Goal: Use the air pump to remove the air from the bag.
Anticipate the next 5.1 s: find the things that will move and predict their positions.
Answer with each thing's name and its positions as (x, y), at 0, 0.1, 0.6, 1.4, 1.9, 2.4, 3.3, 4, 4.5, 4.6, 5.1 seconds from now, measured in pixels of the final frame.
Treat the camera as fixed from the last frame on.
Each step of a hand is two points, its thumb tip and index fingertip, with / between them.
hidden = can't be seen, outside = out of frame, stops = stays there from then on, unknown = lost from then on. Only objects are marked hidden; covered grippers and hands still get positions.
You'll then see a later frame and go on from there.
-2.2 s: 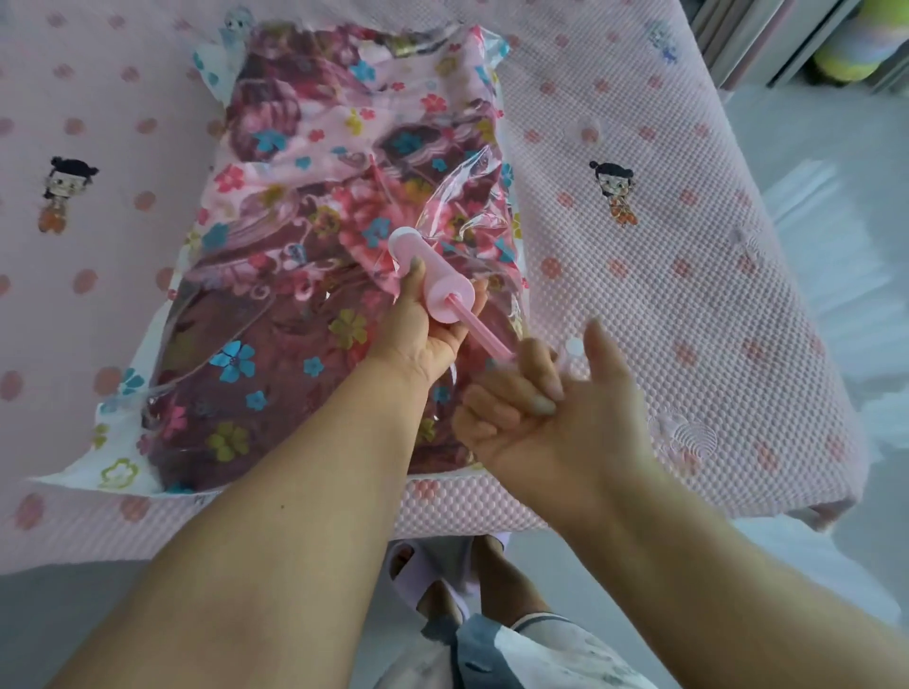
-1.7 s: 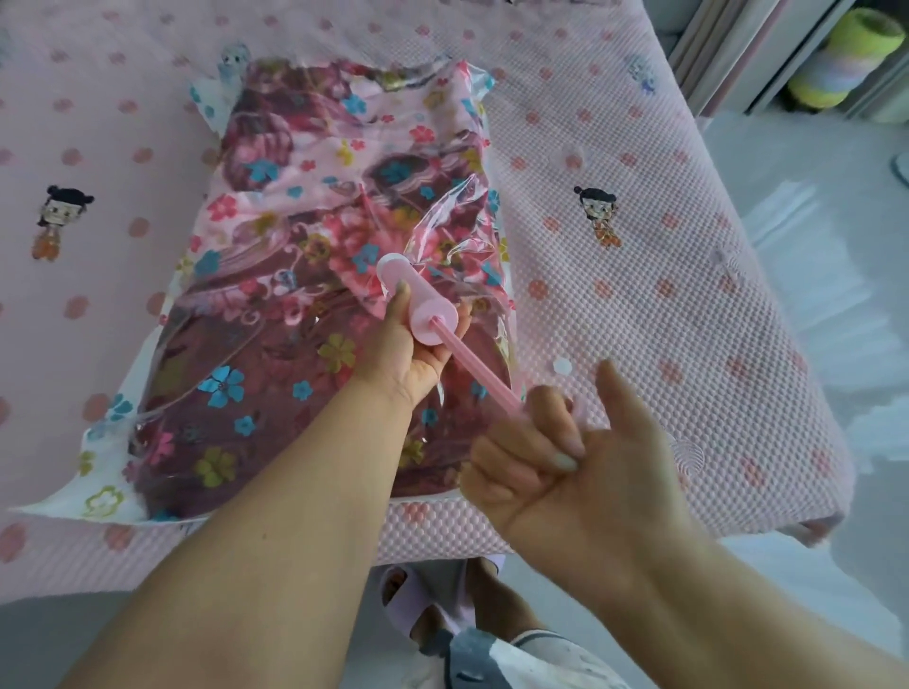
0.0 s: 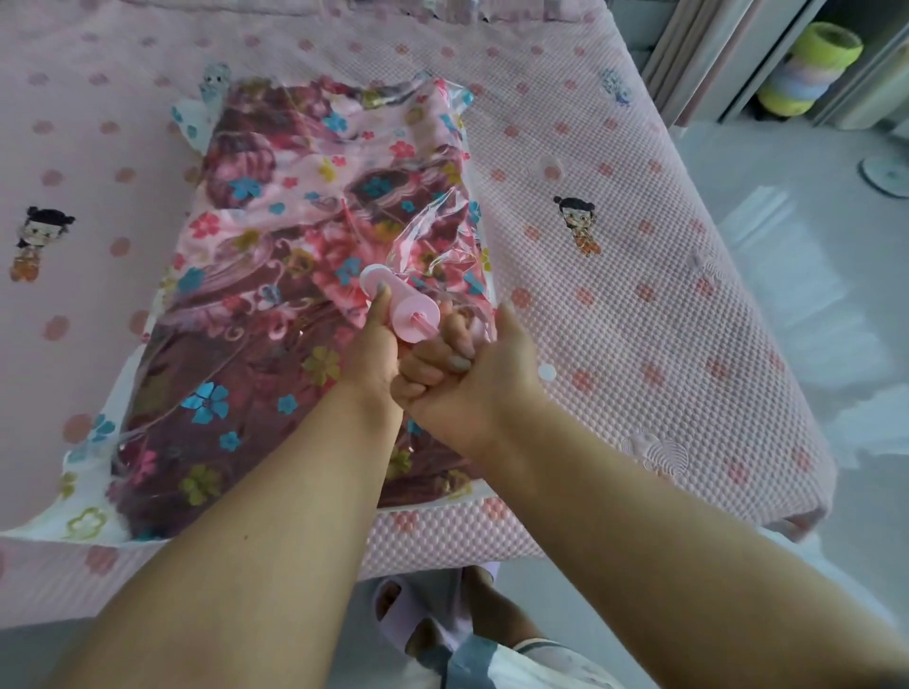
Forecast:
left hand: (390, 285)/(423, 311) (395, 287)/(418, 304) (392, 288)/(415, 304) (390, 286)/(424, 306) (377, 284)/(405, 301) (387, 283)/(403, 299) (386, 273)/(412, 294) (378, 273)/(431, 303) (380, 275)/(412, 313) (391, 282)/(421, 310) (390, 282)/(412, 299)
right hand: (497, 291)/(469, 359) (534, 338)/(508, 430) (552, 346)/(519, 432) (520, 336)/(495, 412) (519, 340)/(492, 433) (522, 326)/(504, 421) (530, 304)/(502, 382) (481, 264)/(447, 311) (468, 269)/(441, 324) (466, 314)/(465, 380) (509, 325)/(489, 414)

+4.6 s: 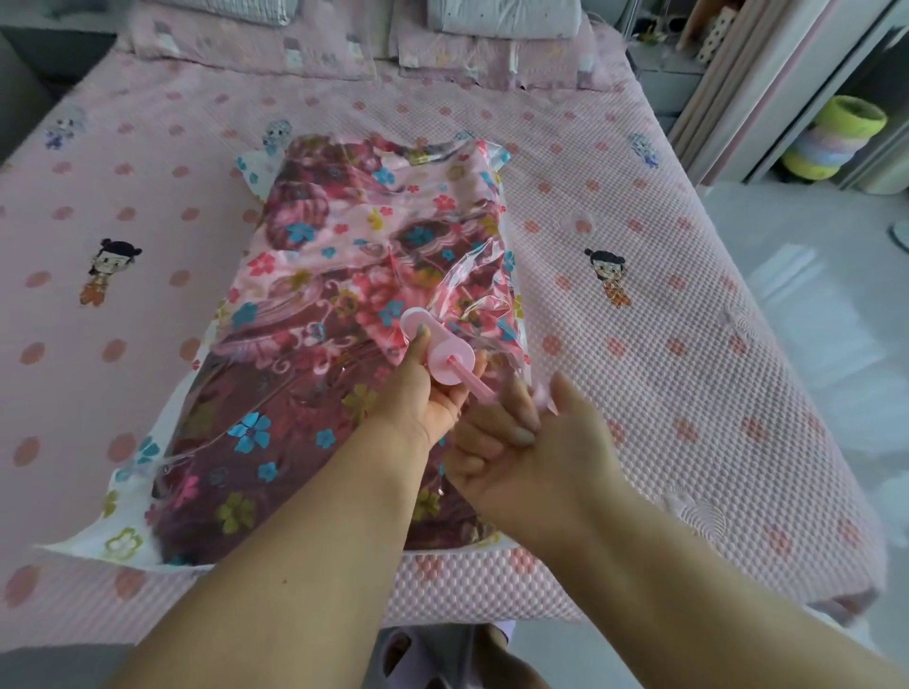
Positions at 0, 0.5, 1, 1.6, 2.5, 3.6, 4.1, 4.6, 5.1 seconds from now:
left hand: (438, 328)/(465, 355) (437, 328)/(454, 344) (436, 326)/(451, 344) (425, 321)/(486, 352) (428, 326)/(469, 362) (429, 332)/(450, 348) stops
right hand: (520, 366)/(520, 431) (565, 381)/(547, 466) (571, 364)/(551, 437) (522, 320)/(498, 365) (516, 328)/(498, 372) (528, 366)/(513, 448) (566, 362)/(549, 450) (592, 355)/(575, 442) (586, 353)/(561, 446)

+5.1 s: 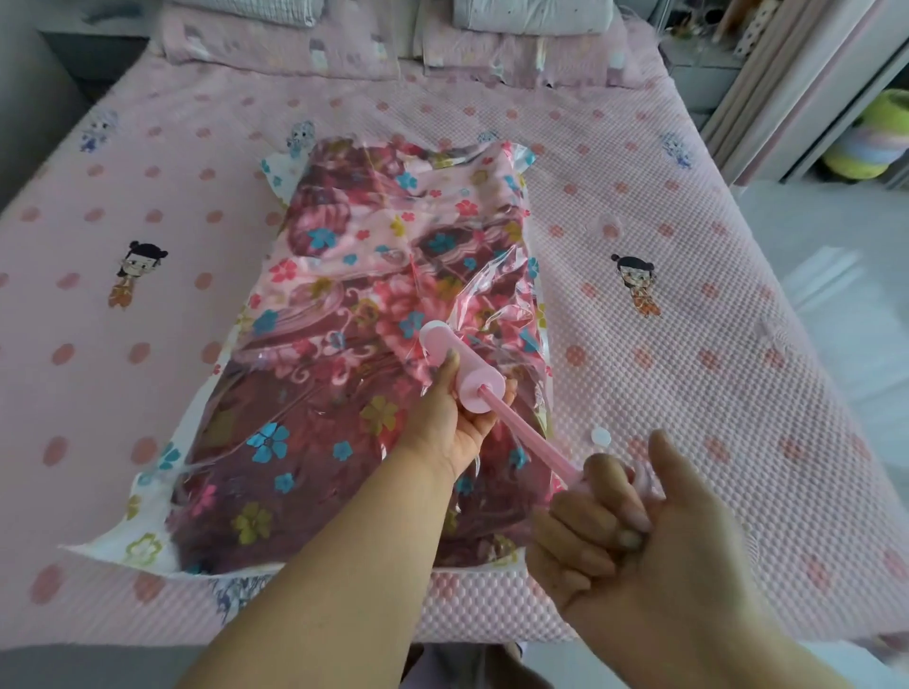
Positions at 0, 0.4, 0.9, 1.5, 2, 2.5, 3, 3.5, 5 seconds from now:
pink hand air pump: (466, 371) (467, 365) (466, 365) (471, 358) (468, 352) (475, 351) stops
left hand: (463, 349)/(478, 364) (465, 344)/(480, 360) (468, 343)/(482, 358) (463, 341)/(510, 372) (460, 343)/(510, 372) (470, 338)/(493, 370) (488, 337)/(518, 380) (470, 340)/(495, 368) (472, 332)/(490, 353)
right hand: (625, 388)/(596, 492) (619, 389)/(607, 495) (612, 383)/(598, 473) (568, 349)/(549, 401) (550, 329)/(531, 374) (556, 327)/(538, 372) (579, 337)/(557, 388) (586, 359)/(570, 414) (637, 372)/(623, 437)

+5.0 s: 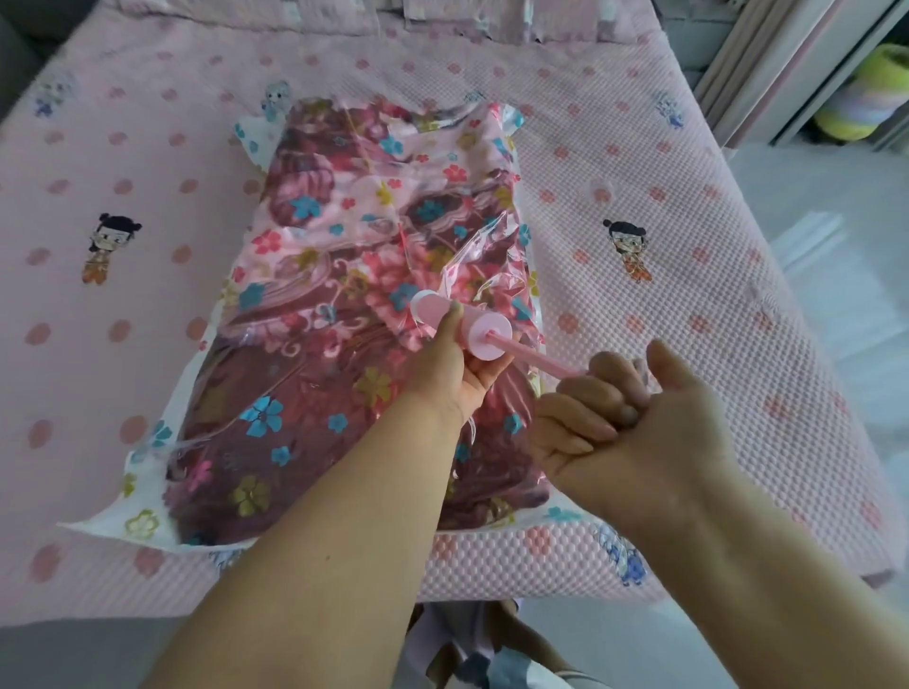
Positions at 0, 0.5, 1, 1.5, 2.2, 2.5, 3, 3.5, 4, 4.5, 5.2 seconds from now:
pink hand air pump: (469, 325) (464, 321) (466, 314) (467, 306) (475, 321) (479, 316) (475, 323) (470, 322) (470, 328) (463, 327) (476, 303)
left hand: (464, 300)/(484, 321) (461, 296)/(485, 319) (460, 293)/(489, 314) (479, 299)/(540, 331) (462, 300)/(484, 324) (466, 299)/(515, 324) (455, 298)/(479, 325) (460, 302)/(478, 325) (463, 305)/(481, 329) (455, 306)/(468, 326) (479, 296)/(488, 331)
right hand: (635, 333)/(622, 397) (616, 318)/(602, 378) (583, 297)/(564, 342) (546, 275)/(530, 311) (615, 318)/(619, 376) (560, 288)/(554, 334) (571, 307)/(565, 359) (586, 315)/(590, 380) (628, 338)/(627, 407) (612, 331)/(610, 405) (547, 276)/(539, 308)

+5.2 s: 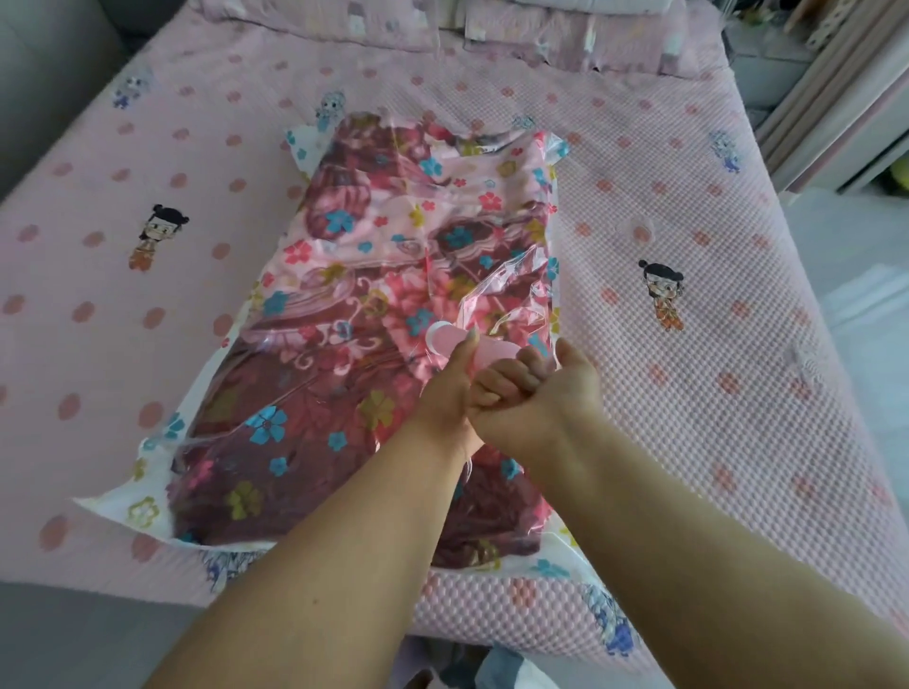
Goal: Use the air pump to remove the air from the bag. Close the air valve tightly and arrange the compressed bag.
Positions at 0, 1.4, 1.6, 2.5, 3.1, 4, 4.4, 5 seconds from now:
pink hand air pump: (480, 349) (507, 272) (510, 275) (518, 273) (508, 269) (516, 265) (535, 248) (656, 376)
left hand: (488, 338)/(489, 378) (441, 344)/(426, 326) (450, 348)/(432, 329) (436, 345)/(433, 332) (443, 350)/(432, 341) (457, 336)/(446, 322) (491, 341)/(475, 319) (586, 369)/(577, 365)
right hand: (556, 333)/(539, 369) (436, 314)/(459, 312) (426, 339)/(453, 331) (429, 335)/(465, 322) (419, 329)/(460, 319) (454, 326)/(464, 302) (478, 310)/(490, 287) (623, 410)/(643, 418)

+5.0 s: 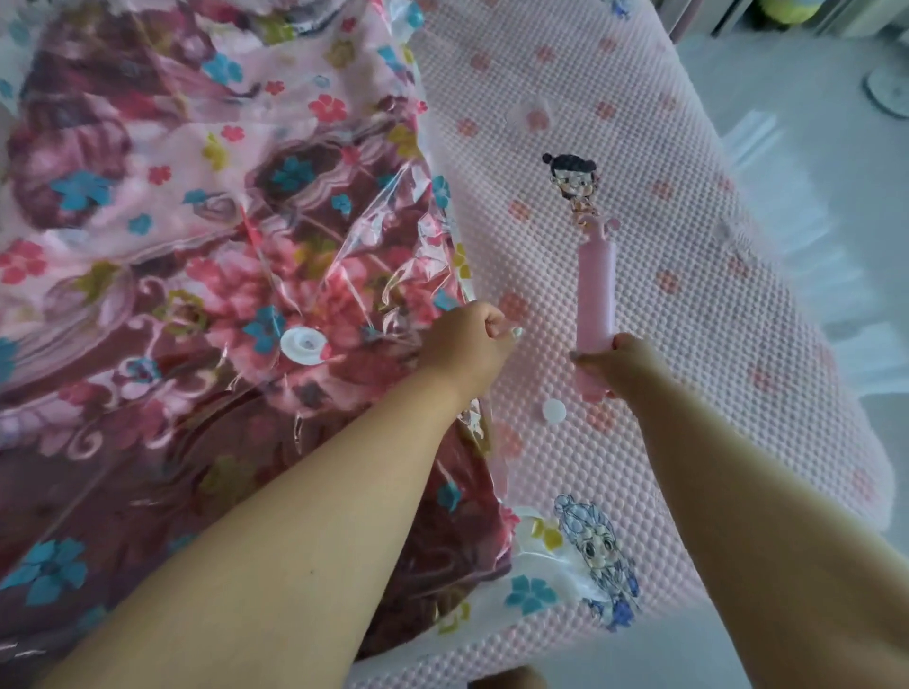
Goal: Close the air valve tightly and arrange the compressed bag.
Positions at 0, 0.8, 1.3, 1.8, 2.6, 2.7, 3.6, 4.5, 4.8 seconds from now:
pink hand air pump: (596, 301) (578, 323) stops
small white valve cap: (554, 411) (457, 352) (364, 295) (283, 335) (295, 344) stops
left hand: (516, 326)/(503, 322) (479, 315)/(483, 309) (355, 275)/(367, 295) (286, 316)/(292, 325) (276, 356)/(289, 363) (270, 359)/(287, 364) (260, 358)/(278, 367) stops
right hand: (569, 356)/(592, 356) (563, 404)/(552, 395) (371, 299)/(377, 293) (281, 345)/(289, 324) (324, 347)/(296, 323) (323, 347)/(296, 326) (306, 348)/(320, 322) (297, 337)/(330, 318) (298, 343)/(326, 333)

